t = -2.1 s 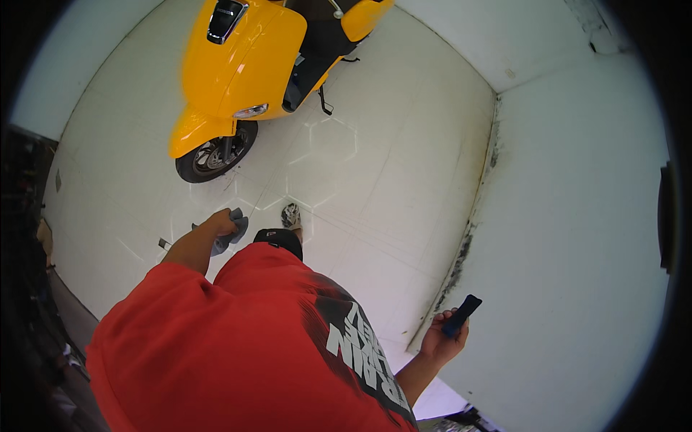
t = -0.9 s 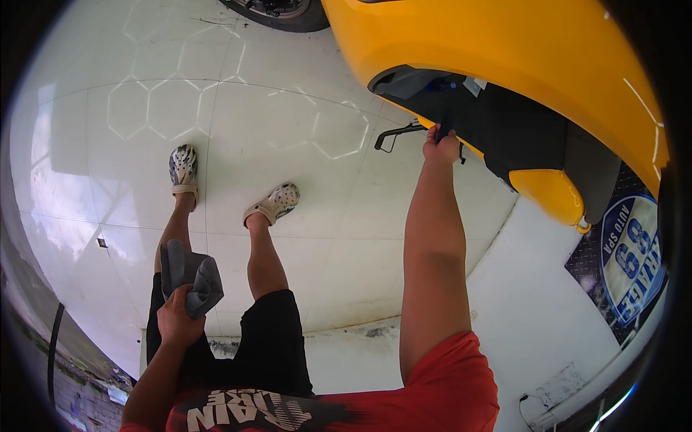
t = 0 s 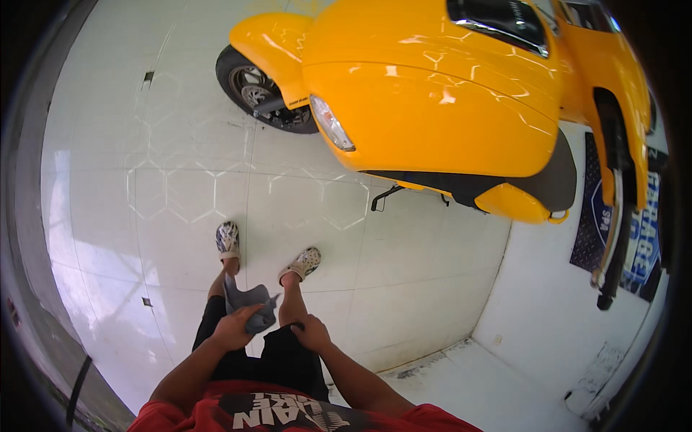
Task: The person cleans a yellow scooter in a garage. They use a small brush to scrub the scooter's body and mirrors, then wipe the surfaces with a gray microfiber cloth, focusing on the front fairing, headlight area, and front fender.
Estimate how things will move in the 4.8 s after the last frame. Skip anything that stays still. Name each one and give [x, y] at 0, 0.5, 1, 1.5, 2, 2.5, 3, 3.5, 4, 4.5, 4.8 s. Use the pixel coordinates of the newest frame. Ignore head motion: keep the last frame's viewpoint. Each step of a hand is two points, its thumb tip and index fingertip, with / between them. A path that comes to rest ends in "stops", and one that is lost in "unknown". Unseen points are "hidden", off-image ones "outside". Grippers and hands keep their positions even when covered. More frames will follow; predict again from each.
gray microfiber cloth: [251, 303] [286, 336] outside outside outside outside outside outside outside hidden hidden
left hand: [257, 335]/[261, 308] [270, 313]/[271, 302] outside outside outside outside outside outside outside unknown
right hand: [295, 323]/[299, 312] [307, 368]/[311, 358] outside/[344, 429] outside outside outside outside outside outside outside unknown

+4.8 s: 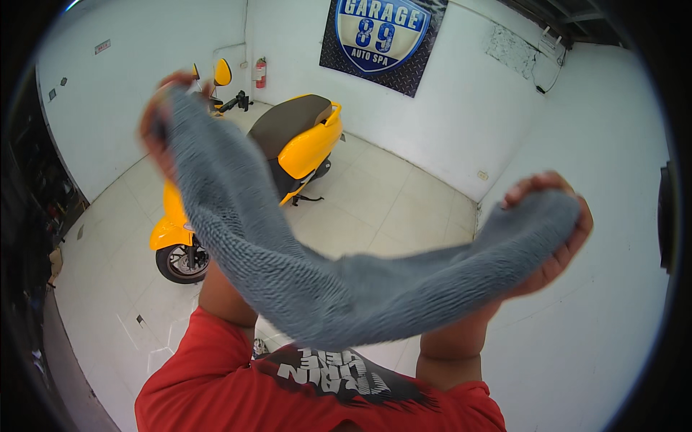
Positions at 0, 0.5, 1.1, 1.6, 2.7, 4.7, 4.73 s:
gray microfiber cloth: [346, 297] [362, 221] [376, 238] [368, 331] outside [179, 208] [183, 211]
left hand: [212, 93]/[199, 83] [324, 200]/[323, 180] [344, 230]/[346, 221] [360, 323]/[365, 324] outside [156, 205]/[168, 204] [160, 212]/[173, 210]
right hand: [546, 202]/[544, 175] [397, 174]/[394, 194] [426, 192]/[417, 207] [314, 344]/[328, 342] unknown

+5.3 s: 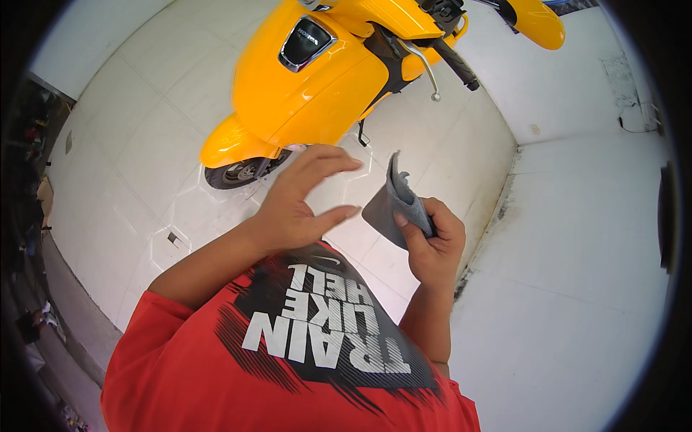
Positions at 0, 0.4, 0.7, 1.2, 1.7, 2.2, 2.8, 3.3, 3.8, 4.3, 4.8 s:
gray microfiber cloth: [396, 207] [374, 229] [383, 246] [396, 247] [388, 269] [414, 227] [391, 265] [380, 233] [398, 203] [408, 205] [431, 223]
left hand: [357, 216]/[359, 166] [371, 227]/[382, 195] [376, 228]/[377, 217] [385, 248]/[386, 229] [379, 258]/[377, 244] [304, 243]/[289, 232] [413, 248]/[411, 234] [404, 199]/[401, 177] [331, 138]/[321, 127] [387, 189]/[391, 174] [383, 219]/[387, 197]
right hand: [398, 220]/[405, 211] [385, 235]/[401, 197] [411, 217]/[408, 194] [417, 235]/[431, 216] [404, 255]/[411, 244] [500, 226]/[502, 218] [433, 242]/[435, 223] [389, 262]/[394, 241] [450, 252]/[466, 249] [443, 228]/[486, 188] [493, 213]/[491, 206]

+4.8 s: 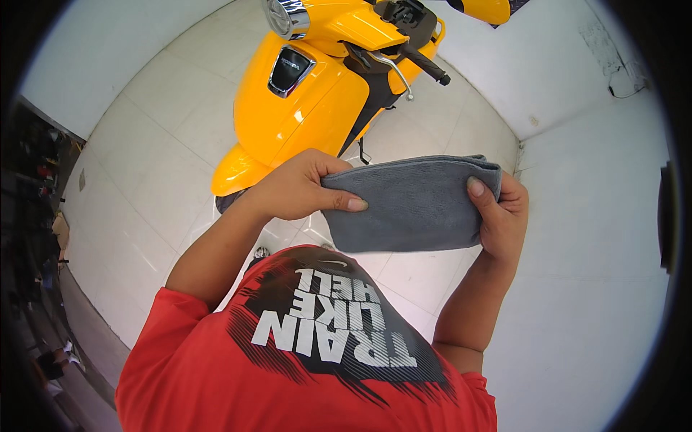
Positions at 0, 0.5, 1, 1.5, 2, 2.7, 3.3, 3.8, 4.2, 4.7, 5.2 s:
gray microfiber cloth: [411, 205] [378, 202] [366, 211] [338, 238] [361, 175] [372, 165] [392, 176] [417, 181] [428, 178] [405, 124] [385, 167]
left hand: [364, 207]/[368, 189] [388, 221]/[397, 189] [349, 235]/[354, 198] [359, 221]/[361, 205] [232, 93]/[241, 84] [240, 116]/[253, 99] [258, 120]/[264, 107] [208, 88]/[214, 76] [185, 82]/[187, 66] [235, 38]/[214, 26] outside
right hand: [469, 184]/[468, 180] [393, 229]/[418, 183] [387, 222]/[398, 210] [379, 231]/[369, 222] [495, 216]/[510, 211] [503, 223]/[509, 213] [534, 229]/[539, 227] [534, 229]/[552, 220] [543, 235]/[562, 228] [541, 214]/[547, 211] [550, 39]/[582, 8]

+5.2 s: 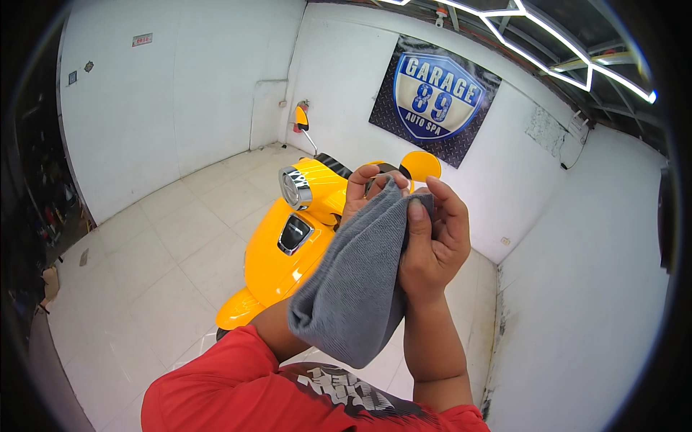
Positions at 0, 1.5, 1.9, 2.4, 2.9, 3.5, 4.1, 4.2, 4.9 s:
gray microfiber cloth: [357, 281] [335, 344] [372, 348] [339, 260] [340, 259] [327, 259] [316, 259] [305, 274] [303, 250]
left hand: [383, 184]/[379, 161] [303, 294]/[303, 292] [269, 421]/[253, 412] outside/[254, 427] [266, 431]/[255, 427] stops
right hand: [416, 205]/[431, 178] [349, 347]/[347, 331] [386, 349]/[380, 340] [327, 264]/[343, 243] [326, 261]/[341, 241] [304, 269]/[315, 246] [295, 273]/[299, 250] [289, 282]/[286, 259] [284, 263]/[283, 242]

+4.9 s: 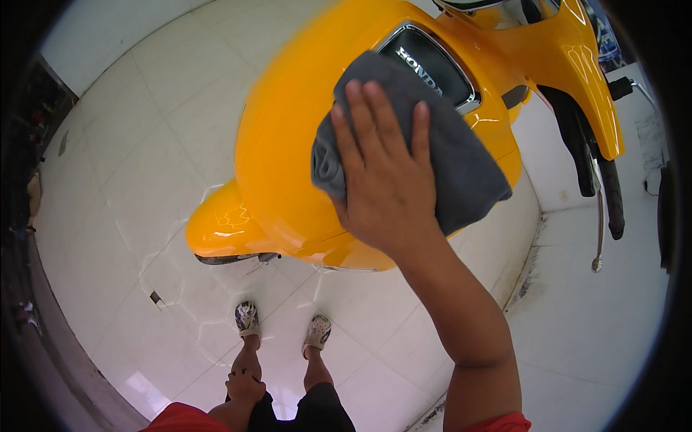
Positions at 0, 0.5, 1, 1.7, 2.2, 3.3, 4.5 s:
gray microfiber cloth: [405, 146] [421, 138] [460, 131] [462, 184] [369, 179] [377, 239] [362, 262]
left hand: [260, 383]/[248, 375] [259, 382]/[246, 373] [256, 379]/[243, 372] [258, 383]/[247, 377] [260, 386]/[250, 378] [262, 418]/[261, 416] [298, 304]/[297, 295]
right hand: [341, 167]/[351, 104] [341, 164]/[350, 101] [418, 99]/[452, 54] [450, 161]/[505, 122] [321, 214]/[315, 163] [327, 248]/[335, 204] [328, 271]/[325, 241]

